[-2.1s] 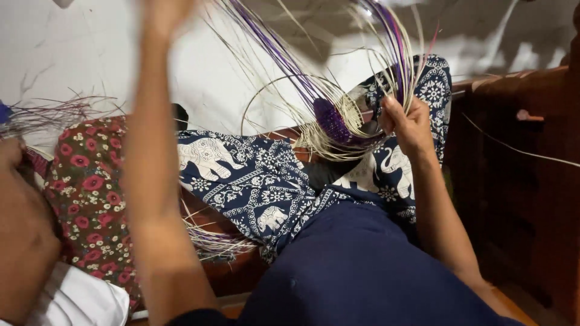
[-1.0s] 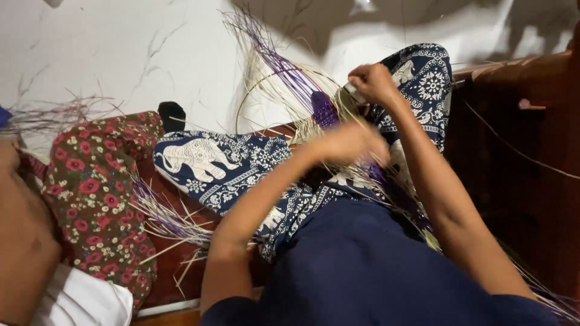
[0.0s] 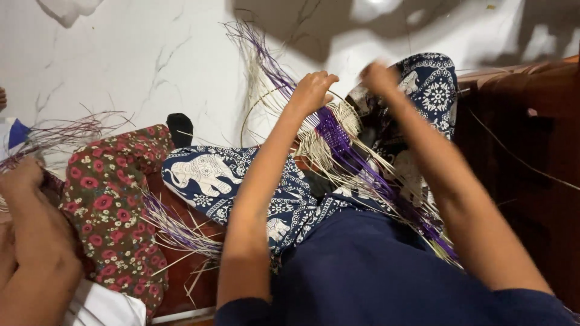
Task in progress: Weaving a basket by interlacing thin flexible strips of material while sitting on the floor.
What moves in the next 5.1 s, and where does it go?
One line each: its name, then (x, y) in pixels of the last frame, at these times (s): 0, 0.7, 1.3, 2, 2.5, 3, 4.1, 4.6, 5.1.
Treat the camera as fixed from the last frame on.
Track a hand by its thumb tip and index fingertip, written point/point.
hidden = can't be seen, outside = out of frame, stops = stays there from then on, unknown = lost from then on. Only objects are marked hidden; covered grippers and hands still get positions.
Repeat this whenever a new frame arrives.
left hand: (333, 92)/(334, 81) (336, 107)/(338, 102) (338, 104)/(329, 97) (339, 91)/(328, 98) (326, 94)/(325, 89) (338, 100)/(322, 98) (333, 96)/(327, 82) (302, 136)/(308, 135) (292, 149)/(296, 152)
right hand: (369, 70)/(367, 79) (337, 93)/(341, 98) (341, 84)/(348, 91) (365, 17)/(359, 20) (338, 93)/(342, 99) (330, 48)/(316, 55) (342, 78)/(338, 81) (343, 87)/(338, 87) (350, 102)/(343, 104)

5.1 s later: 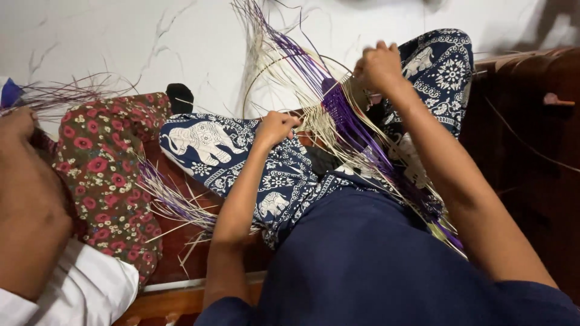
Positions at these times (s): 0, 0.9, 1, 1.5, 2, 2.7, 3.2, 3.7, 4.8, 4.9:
left hand: (296, 118)/(301, 122) (281, 121)/(289, 126) (238, 105)/(247, 107) (216, 206)/(215, 207) (236, 221)/(231, 229) (324, 68)/(323, 65) outside (297, 115)/(294, 112) (305, 115)/(300, 112) (301, 114)/(300, 113)
right hand: (361, 72)/(353, 74) (314, 132)/(304, 120) (315, 131)/(305, 121) (310, 132)/(299, 123) (306, 108)/(303, 103) (341, 89)/(350, 106) (352, 85)/(356, 93) (340, 85)/(346, 83) (288, 94)/(289, 95) (297, 113)/(302, 107)

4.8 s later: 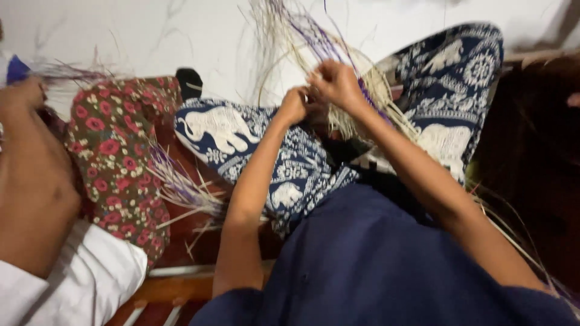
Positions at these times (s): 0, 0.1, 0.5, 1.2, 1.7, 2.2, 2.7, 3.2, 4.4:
right hand: (308, 90)/(308, 90) (314, 109)/(319, 103) (324, 122)/(335, 117) (301, 105)/(313, 103) (312, 103)/(319, 106) (308, 113)/(316, 111) (311, 107)/(317, 109) (314, 115)/(321, 108) (327, 113)/(332, 111)

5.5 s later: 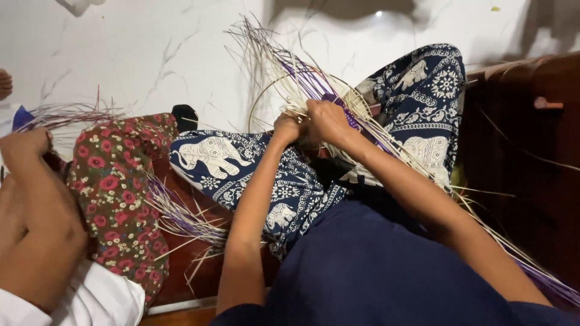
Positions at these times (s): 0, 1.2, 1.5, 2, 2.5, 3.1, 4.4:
left hand: (310, 124)/(300, 123) (306, 126)/(300, 120) (304, 125)/(299, 120) (315, 118)/(310, 114) (308, 129)/(298, 126) (310, 129)/(304, 127) (320, 132)/(312, 129)
right hand: (303, 123)/(309, 116) (317, 127)/(318, 122) (315, 120)/(316, 117) (290, 110)/(293, 99) (301, 127)/(306, 116) (318, 126)/(326, 126) (323, 120)/(329, 119)

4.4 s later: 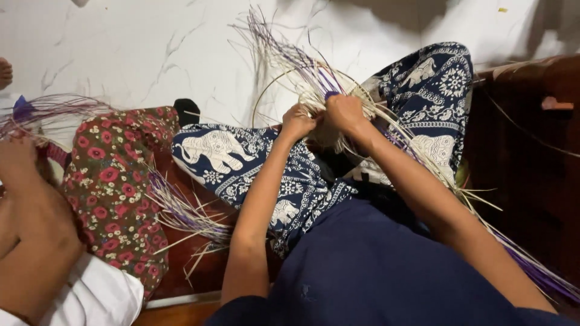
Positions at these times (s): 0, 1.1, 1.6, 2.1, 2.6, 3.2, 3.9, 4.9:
left hand: (322, 131)/(314, 128) (322, 117)/(317, 115) (331, 113)/(319, 114) (322, 115)/(318, 113) (320, 119)/(315, 111) (324, 116)/(318, 108) (322, 124)/(317, 115) (330, 106)/(323, 110)
right hand: (326, 119)/(332, 119) (315, 115)/(327, 116) (311, 113)/(319, 112) (305, 104)/(316, 105) (326, 117)/(332, 115) (316, 107)/(324, 99) (320, 115)/(330, 114) (319, 97)/(328, 98)

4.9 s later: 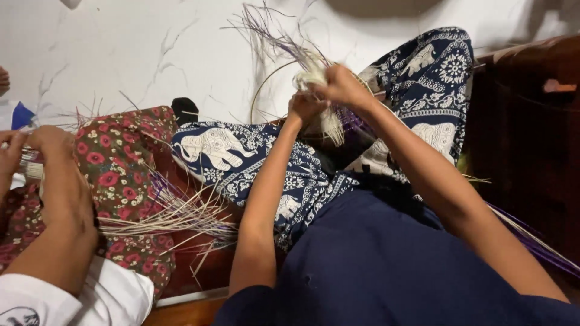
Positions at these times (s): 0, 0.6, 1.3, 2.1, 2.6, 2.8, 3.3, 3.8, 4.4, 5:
left hand: (325, 100)/(319, 104) (328, 111)/(318, 104) (323, 106)/(324, 105) (324, 105)/(330, 102) (326, 97)/(326, 99) (322, 97)/(323, 95) (328, 99)/(331, 98) (320, 96)/(325, 92) (332, 99)/(332, 102) (328, 100)/(327, 99)
right hand: (314, 92)/(323, 92) (330, 111)/(342, 107) (333, 113)/(340, 112) (326, 102)/(340, 106) (318, 83)/(322, 82) (318, 97)/(328, 93) (328, 95)/(337, 93) (322, 97)/(332, 95) (328, 80)/(339, 88) (336, 103)/(343, 102)

